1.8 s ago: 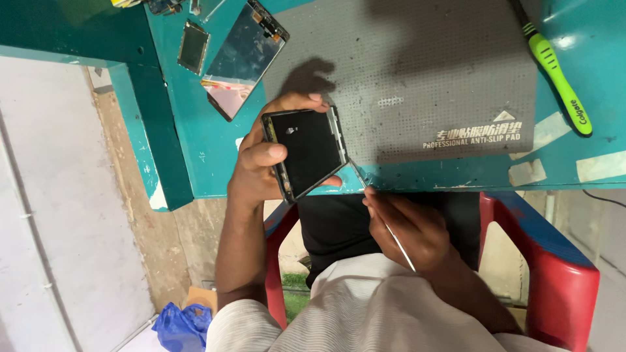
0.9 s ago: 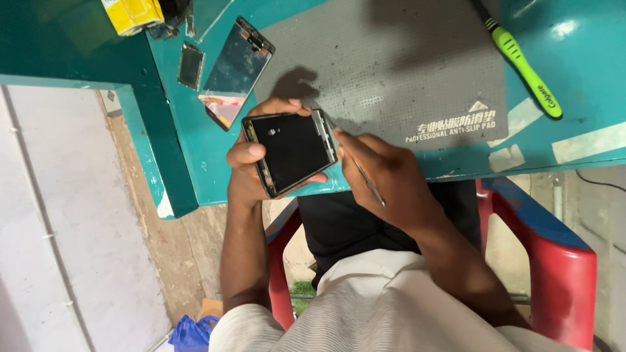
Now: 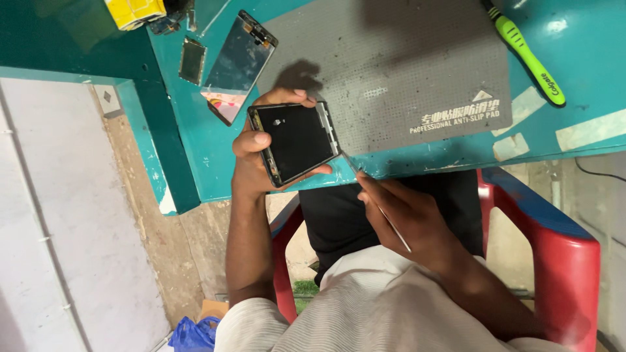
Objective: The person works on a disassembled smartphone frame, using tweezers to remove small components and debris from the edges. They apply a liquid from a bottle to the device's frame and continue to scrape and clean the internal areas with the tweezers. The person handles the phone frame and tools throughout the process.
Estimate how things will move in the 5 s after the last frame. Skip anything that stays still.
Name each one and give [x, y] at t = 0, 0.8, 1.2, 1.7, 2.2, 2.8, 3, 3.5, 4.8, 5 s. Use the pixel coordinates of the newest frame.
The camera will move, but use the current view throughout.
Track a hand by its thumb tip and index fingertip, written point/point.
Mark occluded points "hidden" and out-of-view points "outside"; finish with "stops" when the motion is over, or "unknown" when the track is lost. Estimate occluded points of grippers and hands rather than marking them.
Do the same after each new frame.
black smartphone frame: [295, 143] [295, 143] [292, 146] [310, 134] [302, 138] [305, 158] [265, 190] [251, 209] [230, 219] [244, 204]
metal tweezers: [377, 203] [407, 215] [394, 90] [390, 104] stops
green and black toothbrush: [519, 44] [519, 44] [519, 44] [519, 44] [519, 44] [549, 23] [532, 65] [320, 212] [348, 190] [361, 197]
left hand: [332, 172]/[275, 135] [334, 174]/[268, 142] [337, 157]/[261, 167] [343, 135]/[323, 163] [341, 209]/[258, 88] [266, 160]/[338, 77] [206, 234]/[288, 102] [198, 274]/[280, 118] [199, 286]/[245, 123] [204, 275]/[271, 111]
right hand: [363, 203]/[361, 174] [385, 199]/[379, 174] [411, 86]/[391, 45] [338, 199]/[330, 179] [323, 196]/[321, 181] [576, 20]/[579, 3] [573, 58]/[577, 26] [375, 160]/[338, 146] [381, 163]/[342, 150] [385, 172]/[352, 160]

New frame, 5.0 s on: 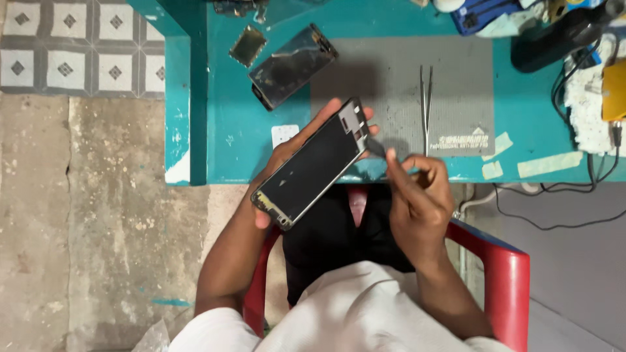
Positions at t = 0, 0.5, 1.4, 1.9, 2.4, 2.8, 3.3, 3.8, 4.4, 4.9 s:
black smartphone frame: [312, 164] [329, 181] [344, 145] [346, 146] [349, 143] [346, 148] [351, 148] [350, 148] [349, 145] [347, 143]
green and black toothbrush: [407, 170] [419, 183] [494, 97] stops
dark bottle with needle tip: [558, 41] [558, 41] [558, 41] [558, 41] [491, 40] [421, 61] [416, 59] [416, 57] [414, 60] [413, 63]
left hand: [265, 227]/[340, 99] [271, 229]/[356, 131] [356, 212]/[336, 111] [358, 213]/[339, 113] [358, 214]/[339, 108] [356, 221]/[339, 111] [357, 221]/[351, 117] [357, 220]/[349, 116] [358, 218]/[346, 113] [360, 212]/[343, 110]
right hand: [394, 171]/[387, 151] [410, 177]/[399, 158] [429, 122]/[459, 91] [516, 91]/[605, 70] [467, 72]/[494, 28] [425, 85]/[401, 60] [404, 83]/[387, 69] [403, 84]/[384, 70] [403, 87]/[382, 72] [400, 88]/[380, 77]

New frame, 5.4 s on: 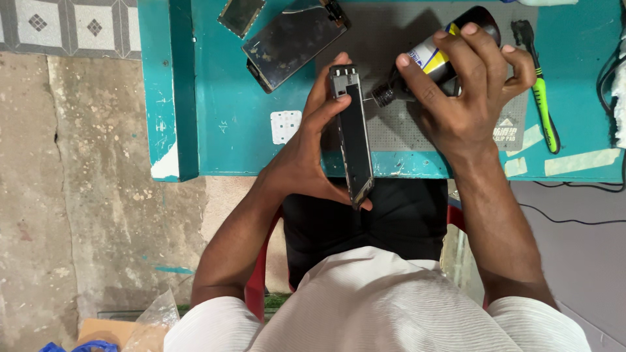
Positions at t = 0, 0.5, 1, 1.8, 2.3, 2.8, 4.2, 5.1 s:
black smartphone frame: [352, 136] [349, 130] [346, 127] [354, 137] [354, 138] [355, 140] [332, 120] [323, 112]
dark bottle with needle tip: [441, 56] [441, 57] [435, 62] [437, 60] [441, 60] [441, 58] [426, 72] [432, 80]
left hand: [366, 211]/[348, 102] [367, 207]/[339, 99] [368, 203]/[333, 94] [365, 212]/[351, 105] [364, 214]/[347, 107] [363, 217]/[350, 110] [367, 200]/[311, 90] [369, 189]/[291, 84]
right hand: [421, 75]/[397, 67] [419, 74]/[398, 72] [409, 82]/[395, 80] [408, 78]/[395, 78] [415, 80]/[402, 78] [411, 74]/[401, 77] [395, 87]/[387, 97] [398, 96]/[389, 108]

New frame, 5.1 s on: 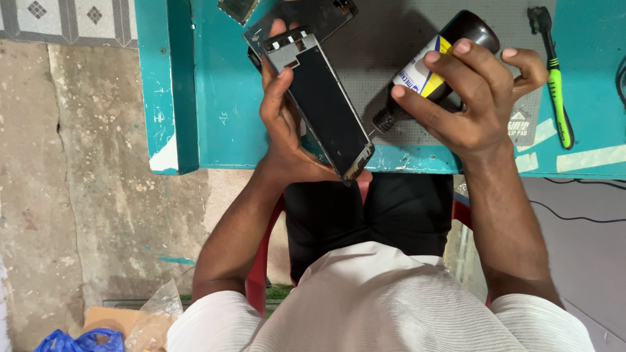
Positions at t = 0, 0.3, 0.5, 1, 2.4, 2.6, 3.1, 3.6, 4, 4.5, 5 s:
black smartphone frame: [321, 104] [320, 105] [320, 104] [326, 106] [349, 119] [354, 119] [354, 121] [368, 109] [372, 98] [377, 81] [380, 87]
metal tweezers: hidden hidden hidden hidden [463, 89] [463, 89] [463, 89] [529, 119] [493, 141] [471, 159] [416, 193]
dark bottle with needle tip: [437, 68] [438, 72] [440, 75] [442, 71] [611, 6] outside outside outside hidden hidden hidden
left hand: [370, 184]/[286, 74] [371, 178]/[285, 74] [370, 179]/[286, 75] [368, 186]/[297, 76] [368, 187]/[345, 83] [366, 187]/[353, 82] [366, 189]/[357, 84] [374, 184]/[374, 71] [378, 170]/[378, 53] [377, 155]/[376, 33] [375, 157]/[380, 37]
right hand: [402, 87]/[392, 99] [406, 88]/[396, 104] [409, 87]/[396, 105] [407, 88]/[398, 106] [559, 12]/outside outside [505, 101]/[483, 71] [505, 113]/[509, 97] [466, 148]/[484, 117] [458, 147]/[470, 132] [404, 179]/[412, 161]

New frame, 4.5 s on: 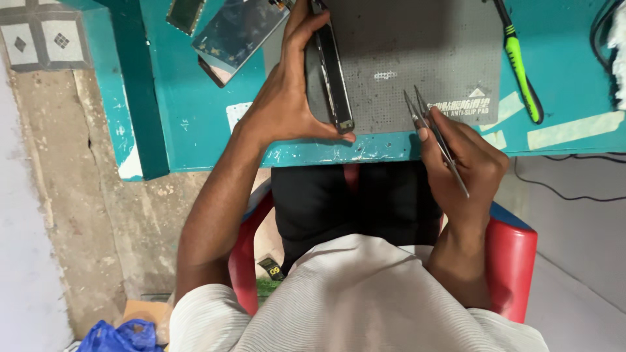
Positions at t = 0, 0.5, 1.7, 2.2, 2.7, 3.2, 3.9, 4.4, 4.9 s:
metal tweezers: [438, 140] [384, 178] [374, 155] [380, 158] [374, 169] [373, 169] [372, 107] [376, 121] [373, 99]
right hand: [423, 128]/[434, 111] [374, 164]/[376, 146] [362, 141]/[363, 118] [366, 146]/[366, 121] [360, 157]/[364, 134] [358, 156]/[362, 133] [358, 99]/[357, 73] [363, 116]/[367, 84] [362, 93]/[365, 60]

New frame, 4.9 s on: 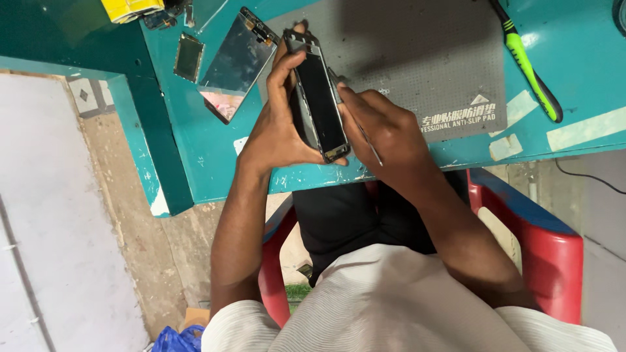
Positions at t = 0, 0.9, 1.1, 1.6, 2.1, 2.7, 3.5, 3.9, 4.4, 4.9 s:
metal tweezers: [356, 120] [350, 113] [348, 99] [352, 113] [348, 106] [343, 97] [341, 91] [343, 87] [346, 85] [356, 136]
left hand: [343, 169]/[295, 56] [347, 163]/[299, 58] [346, 161]/[299, 50] [345, 162]/[296, 45] [345, 161]/[298, 45] [339, 159]/[290, 44] [335, 162]/[293, 43] [345, 159]/[297, 41] [347, 159]/[297, 43] [348, 160]/[297, 47]
right hand: [343, 117]/[340, 87] [335, 103]/[329, 74] [334, 93]/[324, 67] [336, 101]/[323, 74] [334, 100]/[324, 72] [329, 93]/[319, 66] [328, 86]/[317, 61] [324, 80]/[318, 62] [327, 81]/[320, 64] [343, 126]/[334, 97]

